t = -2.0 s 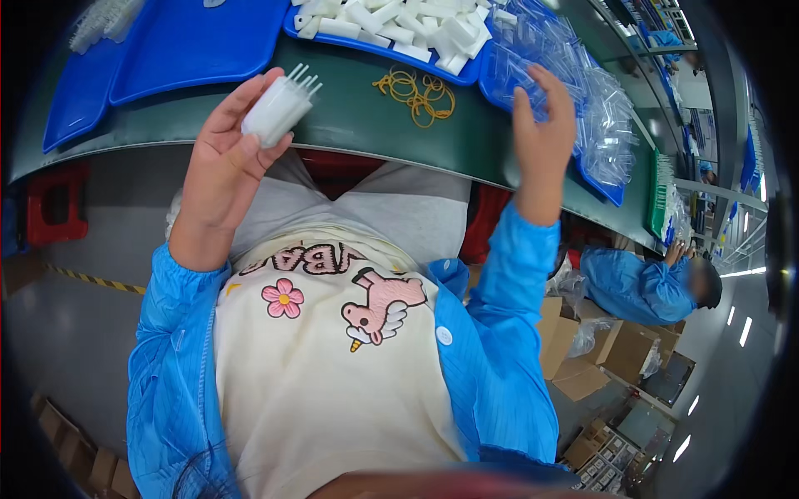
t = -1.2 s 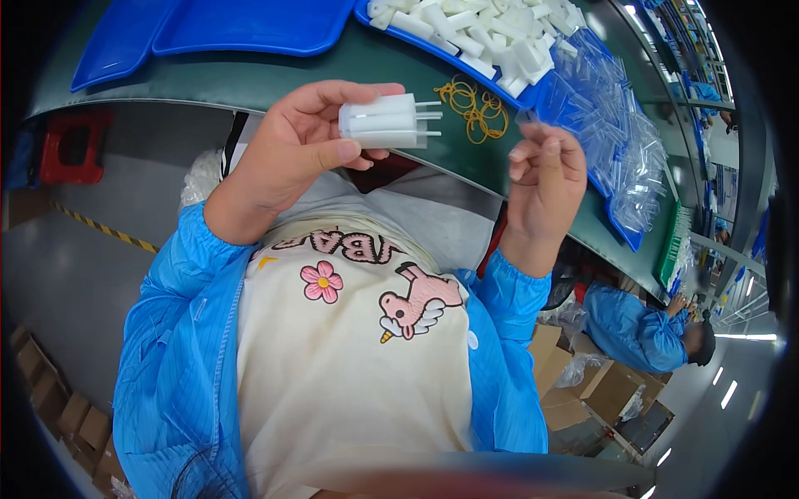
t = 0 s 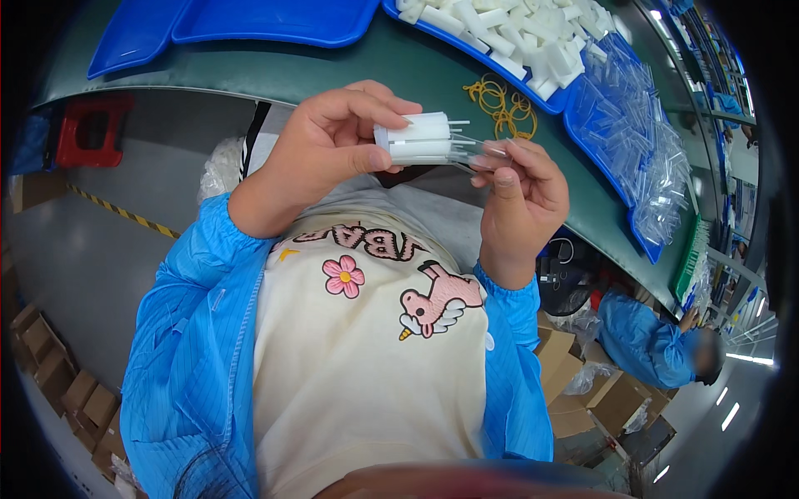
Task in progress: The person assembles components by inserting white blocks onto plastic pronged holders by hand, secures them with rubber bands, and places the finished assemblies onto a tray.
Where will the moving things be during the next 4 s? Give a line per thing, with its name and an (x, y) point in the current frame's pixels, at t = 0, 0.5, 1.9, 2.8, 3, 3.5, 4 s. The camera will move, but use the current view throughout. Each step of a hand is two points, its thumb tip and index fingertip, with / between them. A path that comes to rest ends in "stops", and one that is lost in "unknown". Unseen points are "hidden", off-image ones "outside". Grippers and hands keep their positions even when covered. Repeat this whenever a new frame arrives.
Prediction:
pronged holder filled with white blocks: (415, 138) (409, 150) (421, 146) (402, 104) (403, 102) (418, 142) (416, 147)
clear plastic divider: (478, 153) (467, 157) (450, 134) (619, 129) (637, 132) (502, 145) (480, 149)
left hand: (386, 163)/(402, 125) (386, 177)/(412, 144) (399, 205)/(408, 151) (380, 123)/(399, 77) (380, 119)/(401, 75) (392, 177)/(416, 121) (389, 188)/(414, 142)
right hand: (497, 169)/(508, 147) (480, 174)/(495, 156) (426, 170)/(461, 123) (633, 125)/(644, 118) (639, 132)/(643, 120) (540, 138)/(523, 130) (511, 142)/(501, 140)

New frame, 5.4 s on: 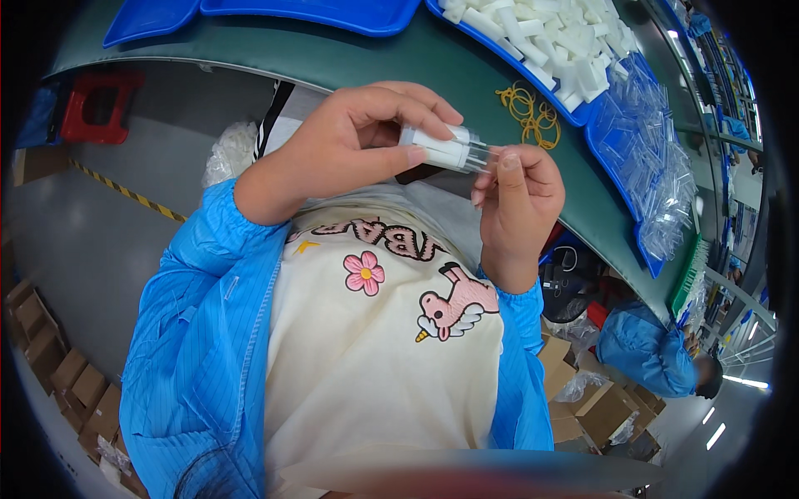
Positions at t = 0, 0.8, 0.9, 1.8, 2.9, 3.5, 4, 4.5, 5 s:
pronged holder filled with white blocks: (437, 145) (443, 149) (451, 153) (442, 158) (446, 136) (442, 133) (375, 109) (408, 145) (410, 145)
clear plastic divider: (482, 157) (489, 162) (493, 163) (490, 150) (468, 128) hidden hidden hidden hidden
left hand: (419, 168)/(446, 143) (445, 161)/(453, 144) (439, 160)/(460, 139) (416, 211)/(446, 143) (430, 175)/(448, 109) (424, 177)/(446, 102) (405, 121)/(415, 63) (439, 175)/(440, 142) (446, 185)/(437, 150)
right hand: (507, 155)/(498, 154) (516, 155)/(516, 153) (521, 157)/(527, 156) (478, 165)/(522, 139) (462, 155)/(494, 127) (455, 152)/(490, 128) (518, 113)/(528, 108) (545, 101)/(547, 105) (510, 115)/(522, 105)

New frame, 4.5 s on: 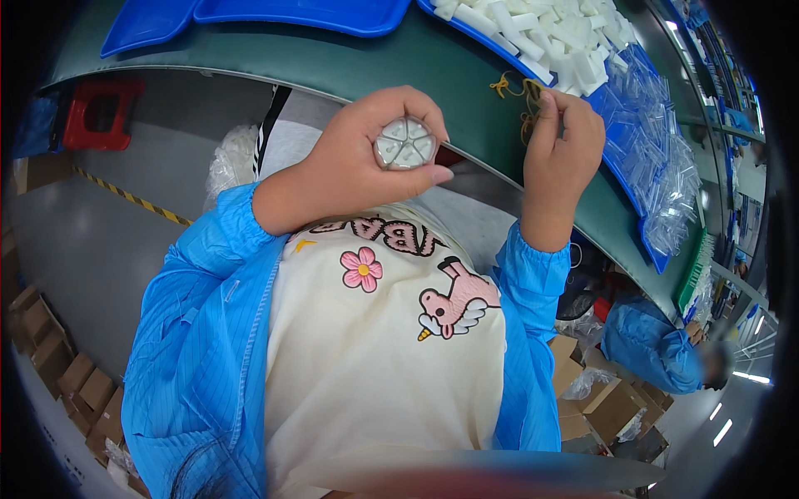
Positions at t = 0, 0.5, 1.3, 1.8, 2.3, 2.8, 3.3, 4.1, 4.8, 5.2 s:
pronged holder filled with white blocks: (404, 145) (406, 145) (406, 146) (410, 178) (423, 184) (423, 162) (422, 173) (414, 176) (409, 196) (409, 196)
yellow rubber band: hidden hidden (533, 108) (484, 161) (411, 225) (475, 168) (418, 170) (391, 185) (386, 199) (384, 207)
left hand: (437, 174)/(436, 142) (444, 184)/(433, 150) (442, 174)/(437, 149) (434, 242)/(444, 197) (435, 244)/(458, 209) (441, 223)/(458, 148) (413, 188)/(472, 107) (429, 217)/(461, 111) (423, 236)/(472, 145) (413, 232)/(472, 144)
right hand: (544, 97)/(546, 100) (509, 111)/(520, 101) (533, 116)/(537, 115) (497, 139)/(499, 144) (471, 223)/(432, 222) (523, 186)/(535, 191) (411, 189)/(428, 149) (404, 208)/(420, 144) (415, 236)/(438, 206) (415, 235)/(437, 203)

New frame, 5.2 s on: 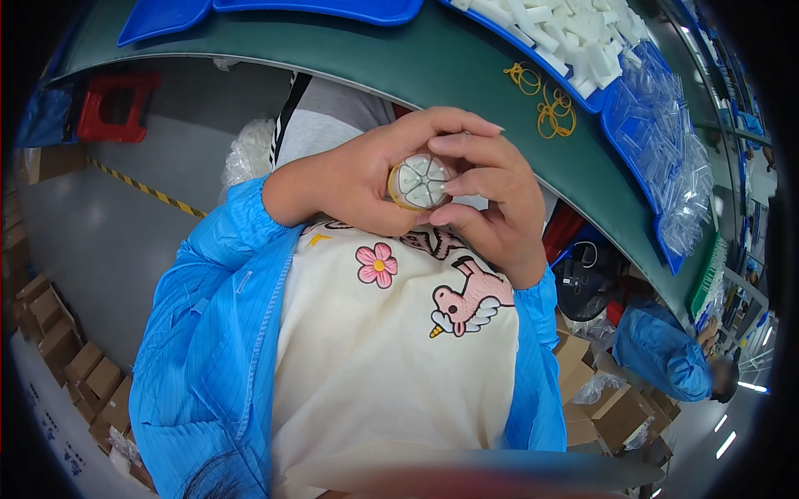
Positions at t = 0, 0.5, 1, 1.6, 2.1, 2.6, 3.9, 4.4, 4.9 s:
pronged holder filled with white blocks: (422, 182) (429, 180) (443, 176) (451, 131) (453, 128) (451, 131) outside outside outside
yellow rubber band: (397, 192) (418, 196) (446, 168) (458, 110) (460, 105) (461, 109) hidden hidden hidden
left hand: (426, 219)/(485, 131) (431, 230)/(483, 123) (436, 257)/(491, 102) (461, 200)/(476, 82) (462, 187)/(473, 79) (458, 199)/(469, 80) unknown
right hand: (428, 222)/(450, 188) (443, 201)/(462, 166) (480, 154)/(473, 132) (491, 125)/(477, 112) (495, 125)/(479, 115) (487, 136)/(483, 113) (543, 148)/(541, 140) (587, 136)/(585, 126) (595, 82)/(606, 68)

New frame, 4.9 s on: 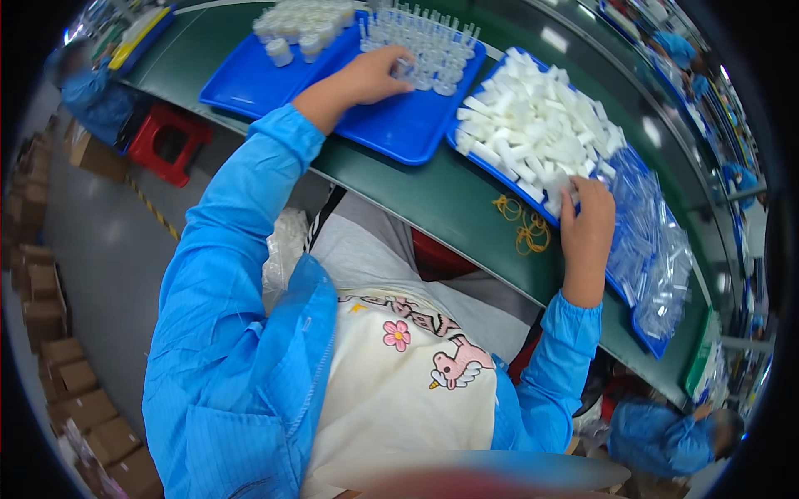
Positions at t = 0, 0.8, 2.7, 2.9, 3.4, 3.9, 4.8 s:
clear pronged holder: (403, 69) (371, 141) (438, 206) (446, 215) (451, 231) (432, 205) (433, 215)
white block: hidden (588, 184) (444, 218) (452, 229) (458, 246) (439, 219) hidden
white block: hidden hidden (556, 196) (533, 215) (461, 231) (441, 202) (441, 225)
left hand: (411, 89)/(413, 62) (357, 163)/(374, 120) (420, 216)/(431, 184) (424, 230)/(437, 194) (431, 247)/(445, 215) (414, 217)/(424, 185) (414, 226)/(423, 195)
right hand: (567, 195)/(575, 181) (584, 193)/(594, 184) (553, 193)/(559, 181) (551, 210)/(555, 205) (486, 229)/(491, 220) (506, 166)/(518, 149) (509, 217)/(523, 199)

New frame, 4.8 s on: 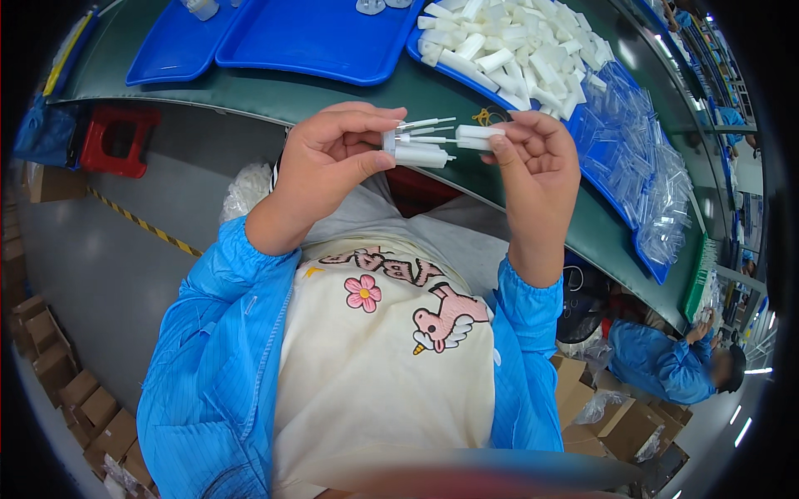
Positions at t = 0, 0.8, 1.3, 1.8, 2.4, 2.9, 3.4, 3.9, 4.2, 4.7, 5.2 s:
clear pronged holder: (409, 143) (419, 148) (415, 152) (419, 146) (390, 124) (385, 119) (407, 133) (427, 161) (405, 133) (383, 123) (393, 134)
white block: (479, 137) (427, 152) (421, 156) (424, 151) (397, 134) (393, 125) (415, 145) hidden hidden hidden hidden
white block: hidden hidden hidden hidden hidden (520, 55) (497, 121) (436, 160) (413, 142) (388, 137) (404, 148)
white block: hidden hidden hidden hidden hidden hidden (471, 69) (471, 69) (471, 69) (462, 64) (480, 103)
left hand: (388, 159)/(394, 122) (396, 169)/(407, 135) (392, 170)/(400, 136) (395, 166)/(403, 132) (368, 133)/(375, 101) (362, 137)/(365, 101) (386, 154)/(393, 103) (401, 181)/(422, 132) (387, 160)/(399, 115) (355, 136)/(364, 106) (372, 155)/(377, 116)
right hand: (500, 138)/(514, 117) (473, 143)/(479, 132) (450, 167)/(457, 157) (468, 152)/(472, 155) (511, 76)/(521, 46) (517, 64)/(518, 50) (514, 122)/(499, 126) (449, 152)/(452, 160) (471, 118)/(473, 110) (469, 78)/(478, 61) (501, 112)/(500, 91)

